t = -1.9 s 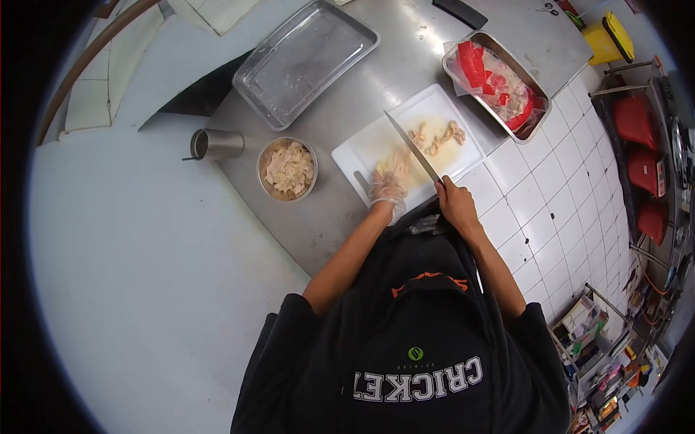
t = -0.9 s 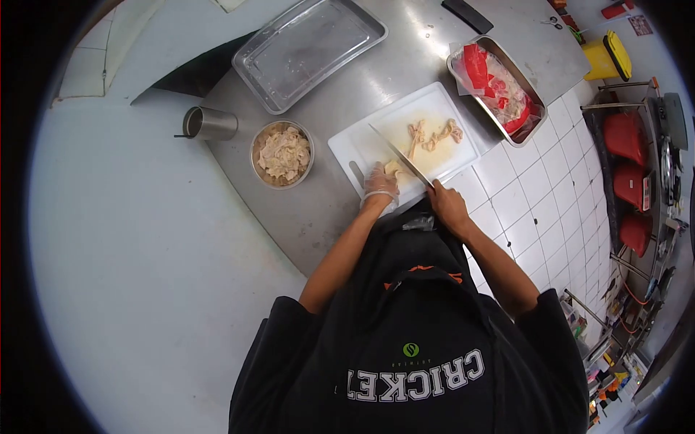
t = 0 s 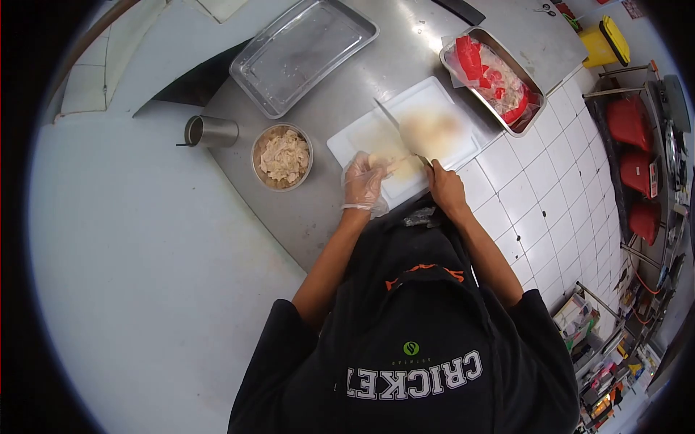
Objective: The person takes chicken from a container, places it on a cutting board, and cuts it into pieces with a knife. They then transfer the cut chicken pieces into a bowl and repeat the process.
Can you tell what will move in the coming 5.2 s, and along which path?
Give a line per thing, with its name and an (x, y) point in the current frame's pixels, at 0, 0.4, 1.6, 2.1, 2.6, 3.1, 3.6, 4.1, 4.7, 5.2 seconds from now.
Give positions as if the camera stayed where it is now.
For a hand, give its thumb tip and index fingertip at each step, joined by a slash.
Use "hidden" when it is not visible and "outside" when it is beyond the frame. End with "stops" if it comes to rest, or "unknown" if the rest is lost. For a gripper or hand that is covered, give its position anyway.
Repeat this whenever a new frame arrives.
large kitchen knife: (405, 137) (414, 128) (376, 119) (399, 150) (410, 150) (393, 146) (391, 124) (409, 135) (409, 168) (379, 132)
raw chicken piece: (383, 163) (383, 121) (395, 183) (377, 170) (392, 171) (393, 164) (380, 173) (400, 154) (392, 167) (390, 168)
left hand: (386, 160)/(381, 162) (385, 126)/(378, 116) (408, 186)/(404, 195) (377, 161)/(375, 158) (396, 165)/(388, 162) (394, 171)/(390, 169) (388, 174)/(386, 177) (405, 153)/(400, 161) (391, 183)/(394, 167) (385, 188)/(389, 172)
right hand: (428, 167)/(435, 169) (436, 160)/(442, 162) (397, 151)/(404, 151) (426, 177)/(431, 175) (434, 182)/(440, 182) (417, 177)/(423, 175) (412, 159)/(418, 158) (433, 169)/(438, 168) (433, 197)/(440, 196) (400, 162)/(408, 161)

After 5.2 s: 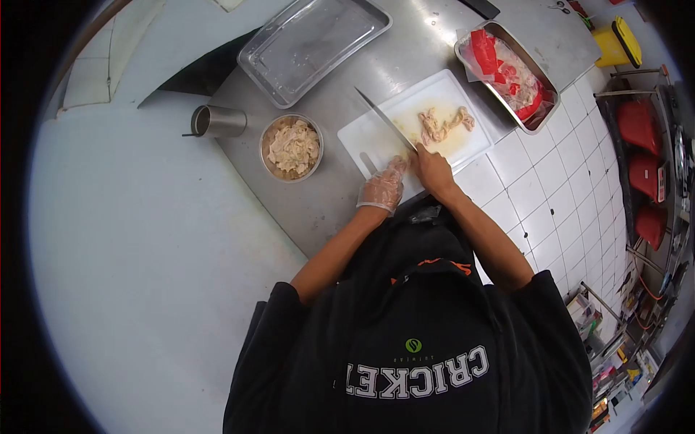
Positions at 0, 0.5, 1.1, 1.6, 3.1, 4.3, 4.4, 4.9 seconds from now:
large kitchen knife: (391, 124) (503, 150) (452, 150) (462, 123) (452, 124) (387, 90) (400, 94) (440, 126)
raw chicken strip: hidden hidden (455, 97) (428, 125) (420, 138) (415, 164) (411, 158) (412, 146)
pile of cut chicken pieces: (443, 124) (459, 116) (453, 113) stops
left hand: (397, 182)/(401, 165) (463, 122)/(467, 112) (461, 110)/(450, 106) (427, 124)/(429, 125) (424, 140)/(427, 147) (417, 176)/(412, 174) (410, 175)/(406, 175) (409, 130)/(406, 131)
right hand: (412, 155)/(420, 155) (498, 185)/(496, 191) (470, 190)/(473, 191) (477, 158)/(481, 158) (467, 161)/(473, 164) (409, 121)/(415, 120) (419, 123)/(425, 123) (456, 162)/(462, 164)

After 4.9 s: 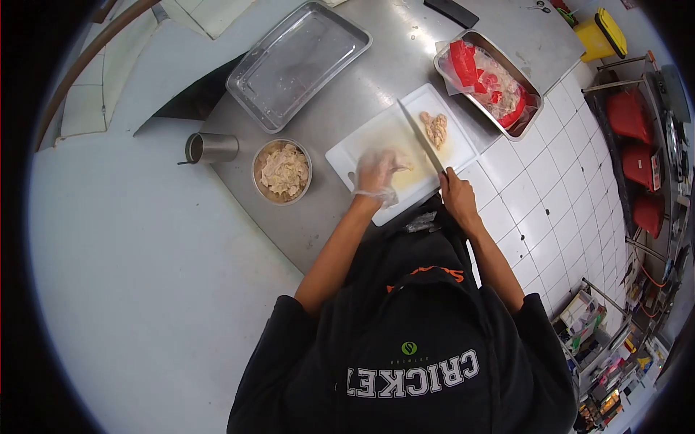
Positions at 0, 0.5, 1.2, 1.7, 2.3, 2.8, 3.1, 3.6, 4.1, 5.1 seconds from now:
large kitchen knife: (424, 141) (421, 159) (381, 126) (404, 145) (433, 143) (426, 161) (427, 177) (383, 121) (450, 142) (328, 160)
raw chicken strip: (395, 165) (402, 171) (400, 183) (390, 175) (409, 168) (406, 169) (406, 172) (400, 178) (416, 158) hidden
pile of cut chicken pieces: (435, 128) (435, 128) (435, 128) (435, 128) (435, 128) (435, 128) (435, 128) (435, 128) (435, 128) (304, 158)
left hand: (391, 150)/(389, 151) (403, 166)/(398, 167) (403, 182)/(404, 177) (386, 184)/(379, 183) (424, 162)/(424, 163) (396, 177)/(393, 181) (400, 189)/(403, 176) (395, 198)/(397, 183) (408, 180)/(406, 170) (324, 163)/(307, 150)
right hand: (441, 176)/(447, 177) (443, 191)/(449, 191) (402, 156)/(409, 157) (427, 179)/(432, 178) (449, 176)/(455, 177) (447, 193)/(453, 193) (449, 209)/(454, 206) (403, 153)/(409, 153) (464, 166)/(469, 167) (360, 182)/(367, 178)

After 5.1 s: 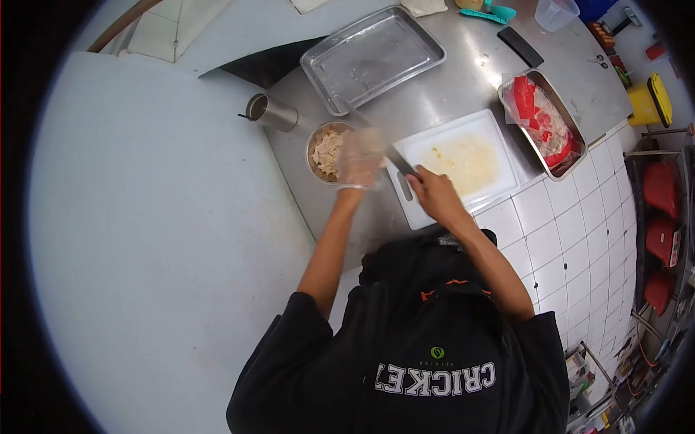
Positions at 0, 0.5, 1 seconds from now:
large kitchen knife: (389, 150) (546, 162) (580, 248)
left hand: (383, 153)/(370, 137) (469, 152)/(473, 141) (535, 112)/(526, 103)
right hand: (413, 178)/(420, 177) (533, 194)/(527, 196) (564, 256)/(553, 257)

